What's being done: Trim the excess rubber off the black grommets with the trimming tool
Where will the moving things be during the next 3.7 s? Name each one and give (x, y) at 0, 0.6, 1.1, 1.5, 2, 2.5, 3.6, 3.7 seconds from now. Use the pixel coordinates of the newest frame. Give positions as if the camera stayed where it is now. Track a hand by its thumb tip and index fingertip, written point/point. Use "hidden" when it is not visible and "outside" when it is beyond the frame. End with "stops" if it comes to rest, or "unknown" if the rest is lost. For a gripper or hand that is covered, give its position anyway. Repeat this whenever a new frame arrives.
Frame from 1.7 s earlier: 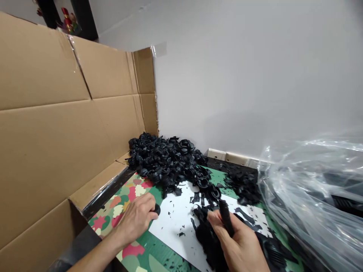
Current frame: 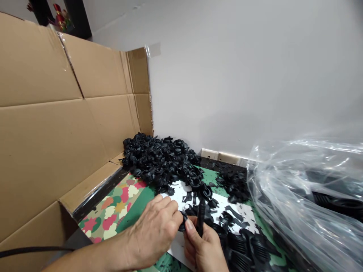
left hand: (175, 216)/(180, 232) (170, 197)/(165, 207) (169, 203)/(168, 201) (177, 226)/(181, 209) (177, 215)/(180, 222) (175, 217)/(177, 230) (166, 201)/(167, 207) (172, 207)/(177, 209)
right hand: (185, 217)/(180, 225) (189, 215)/(190, 226) (190, 212)/(190, 228) (190, 211)/(190, 230) (187, 214)/(186, 227) (186, 217)/(186, 228) unknown

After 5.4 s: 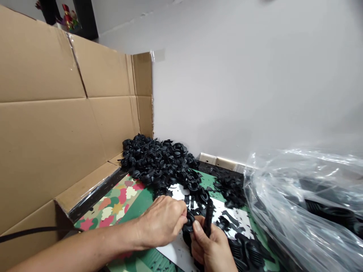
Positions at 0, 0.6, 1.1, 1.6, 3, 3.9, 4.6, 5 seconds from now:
left hand: (182, 215)/(182, 223) (182, 213)/(179, 227) (185, 218)/(186, 227) (162, 198)/(172, 192) (174, 196)/(167, 205) (181, 219)/(182, 231) (186, 218)/(189, 228) (185, 217)/(186, 228)
right hand: (194, 218)/(190, 227) (194, 215)/(195, 232) (196, 218)/(199, 232) (197, 217)/(200, 232) (197, 216)/(203, 233) (192, 219)/(189, 228) (199, 217)/(197, 229) (196, 218)/(196, 229)

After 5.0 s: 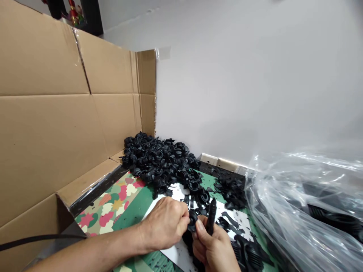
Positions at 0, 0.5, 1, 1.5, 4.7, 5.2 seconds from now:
black ribbed rubber grommet: (192, 221) (192, 219) (196, 225) (191, 220) (178, 220) (178, 221)
left hand: (184, 215)/(185, 227) (184, 213)/(185, 220) (187, 220)/(184, 230) (176, 191)/(171, 202) (177, 212)/(175, 220) (175, 214)/(173, 219)

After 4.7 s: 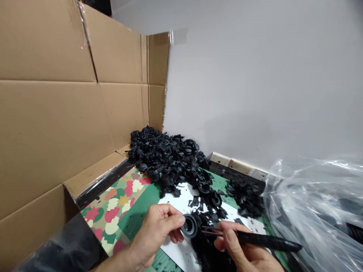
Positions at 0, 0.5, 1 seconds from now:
black ribbed rubber grommet: (189, 225) (189, 226) (195, 232)
left hand: (188, 216)/(185, 224) (187, 218)/(184, 223) (194, 244)/(204, 224)

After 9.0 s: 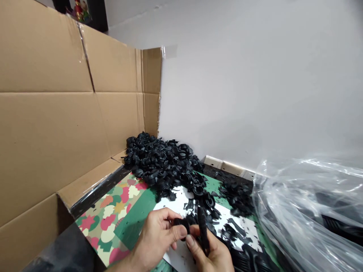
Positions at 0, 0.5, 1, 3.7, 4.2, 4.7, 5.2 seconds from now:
black-handled trimming tool: hidden (206, 222) (206, 221) (275, 250) (231, 233) (236, 237) (241, 242)
black ribbed rubber grommet: (183, 227) (187, 232) (185, 229) (178, 240) (173, 234) (177, 241) (214, 243)
left hand: (189, 228)/(184, 221) (188, 246)/(193, 225) (189, 239)/(186, 220) (185, 248)/(187, 238) (178, 243)/(181, 230) (183, 253)/(184, 236) (211, 249)/(209, 230)

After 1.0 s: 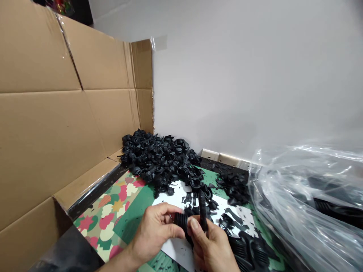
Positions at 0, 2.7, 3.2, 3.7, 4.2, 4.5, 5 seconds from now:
black-handled trimming tool: (203, 214) (269, 236) (226, 224) (231, 228) (236, 231) (342, 231) (315, 252)
black ribbed rubber grommet: (183, 223) (176, 234) (170, 230) (175, 235) (210, 234) outside hidden
left hand: (186, 232)/(183, 214) (183, 242)/(184, 232) (176, 237)/(178, 225) (181, 247)/(181, 231) (208, 241)/(205, 223) (194, 214)/(195, 214) (191, 227)/(201, 230)
right hand: (190, 216)/(188, 228) (227, 210)/(228, 211) (210, 225)/(202, 231) unknown

